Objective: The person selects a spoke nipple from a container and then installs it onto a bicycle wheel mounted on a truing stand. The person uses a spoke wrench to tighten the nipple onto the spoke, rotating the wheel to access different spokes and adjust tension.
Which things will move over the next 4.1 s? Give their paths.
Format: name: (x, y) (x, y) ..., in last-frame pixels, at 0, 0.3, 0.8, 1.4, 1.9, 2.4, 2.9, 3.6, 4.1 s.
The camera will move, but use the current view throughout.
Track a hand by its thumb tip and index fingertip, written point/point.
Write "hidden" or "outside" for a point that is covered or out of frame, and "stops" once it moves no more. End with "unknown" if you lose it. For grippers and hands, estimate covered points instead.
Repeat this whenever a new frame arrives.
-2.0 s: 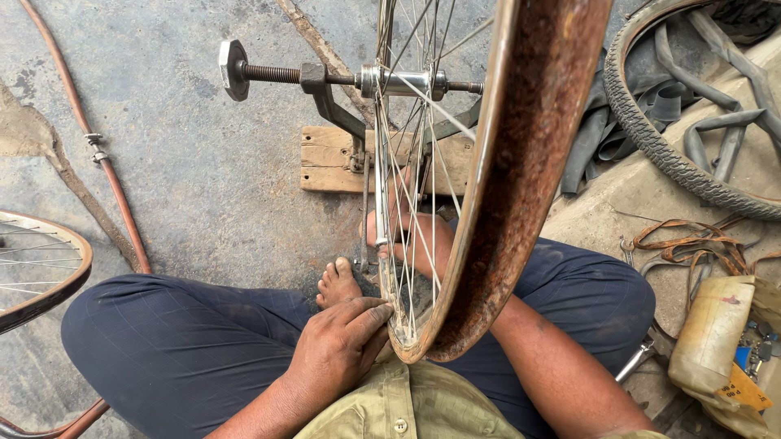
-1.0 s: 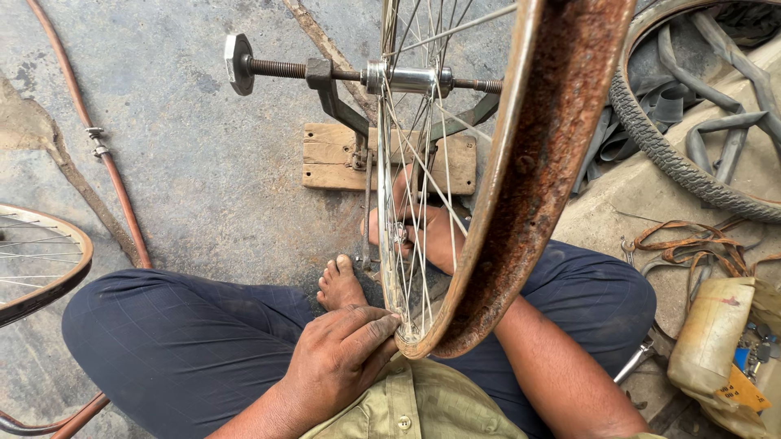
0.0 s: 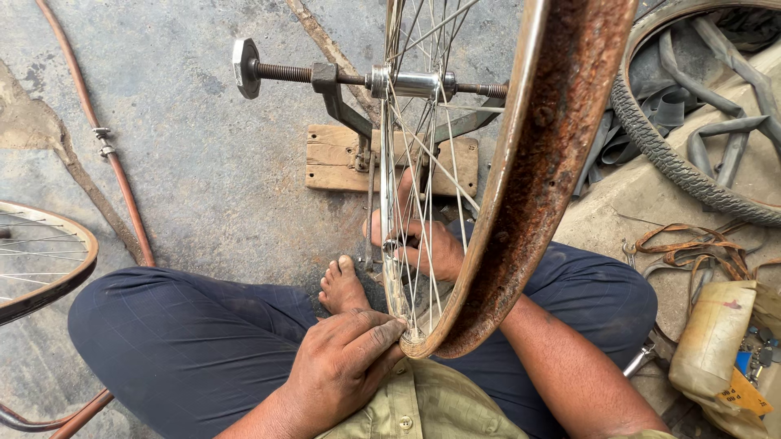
rusty spoked bicycle wheel: (500, 165) (494, 164) (499, 164) (494, 166) (495, 168) (493, 169) (503, 169) (509, 170) (469, 172)
small round metal spoke wrench: (394, 241) (397, 239) (409, 236) (408, 235) (408, 234) (408, 233) (411, 234) (404, 244) (397, 243)
left hand: (403, 350)/(399, 326) (402, 349)/(399, 323) (393, 331)/(391, 305) (391, 329)/(388, 304) (395, 334)/(391, 309) (395, 334)/(391, 311) (407, 356)/(399, 325) (399, 344)/(396, 321) (396, 345)/(393, 322)
right hand: (396, 253)/(393, 237) (398, 254)/(390, 235) (409, 233)/(413, 223) (405, 234)/(411, 225) (404, 234)/(407, 227) (410, 229)/(412, 221) (411, 231)/(415, 223) (396, 252)/(395, 234) (393, 261)/(394, 236)

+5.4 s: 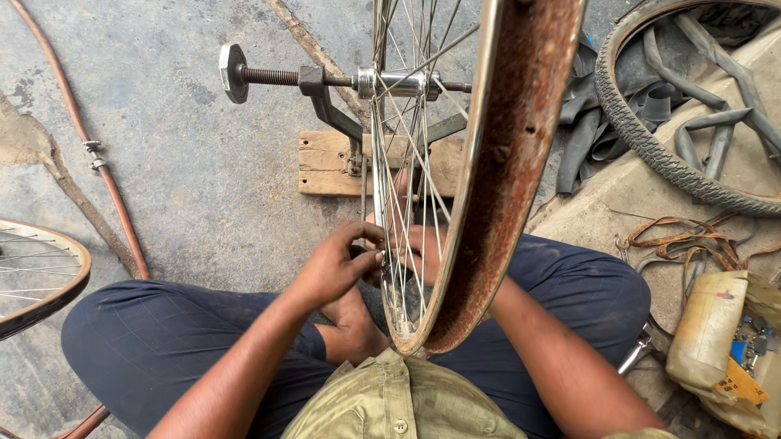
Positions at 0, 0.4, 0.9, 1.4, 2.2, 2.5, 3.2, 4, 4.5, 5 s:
small round metal spoke wrench: (381, 254) (382, 264) (383, 235) (384, 258) (379, 233) (381, 261) (378, 245) (377, 244) (374, 230) (342, 255)
left hand: (380, 257)/(381, 242) (383, 275)/(389, 263) (381, 248)/(379, 231) (389, 276)/(390, 260) (373, 241)/(375, 224) (380, 269)/(392, 259) (385, 255)/(377, 238) (385, 250)/(371, 240) (367, 237)/(363, 228) (347, 252)/(338, 254)
right hand: (396, 261)/(390, 248) (401, 336)/(399, 297) (395, 340)/(398, 304) (404, 349)/(408, 322) (393, 343)/(394, 298) (401, 345)/(406, 311) (399, 337)/(395, 302) (398, 340)/(400, 299) (396, 345)/(400, 302) (409, 302)/(413, 286)

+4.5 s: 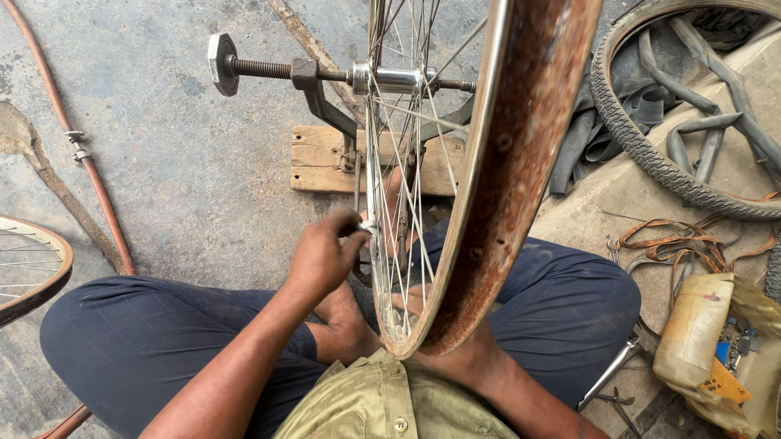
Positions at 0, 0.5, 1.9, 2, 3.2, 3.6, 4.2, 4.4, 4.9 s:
rusty spoked bicycle wheel: (471, 165) (474, 164) (470, 149) (474, 149) (389, 133) (389, 133) (389, 133) (389, 133) (496, 136)
small round metal spoke wrench: (367, 227) (335, 252) hidden hidden hidden hidden hidden hidden hidden
left hand: (361, 234)/(357, 225) (340, 249)/(331, 252) (357, 259)/(364, 274) (358, 259)/(364, 274) (399, 254)/(408, 252) unknown
right hand: (390, 344)/(394, 301) (403, 300)/(407, 284) (431, 188)/(426, 182) (423, 203)/(418, 198) (437, 251)/(443, 256) unknown

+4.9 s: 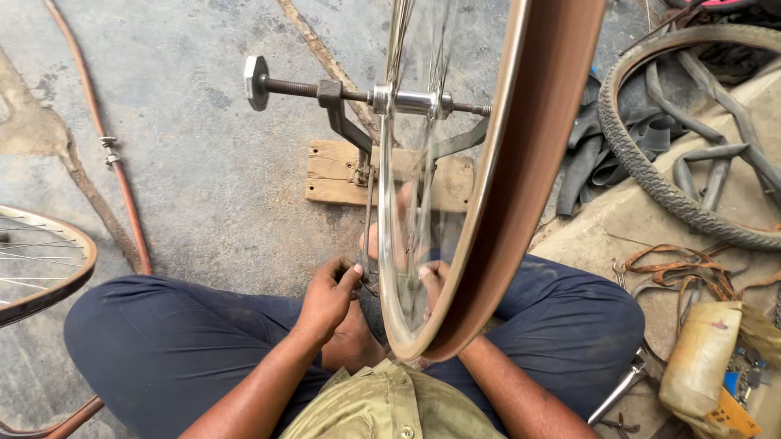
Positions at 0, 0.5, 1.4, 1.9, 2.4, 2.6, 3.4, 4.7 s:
rusty spoked bicycle wheel: (486, 171) (475, 175) (470, 175) (473, 177) (469, 178) (475, 178) stops

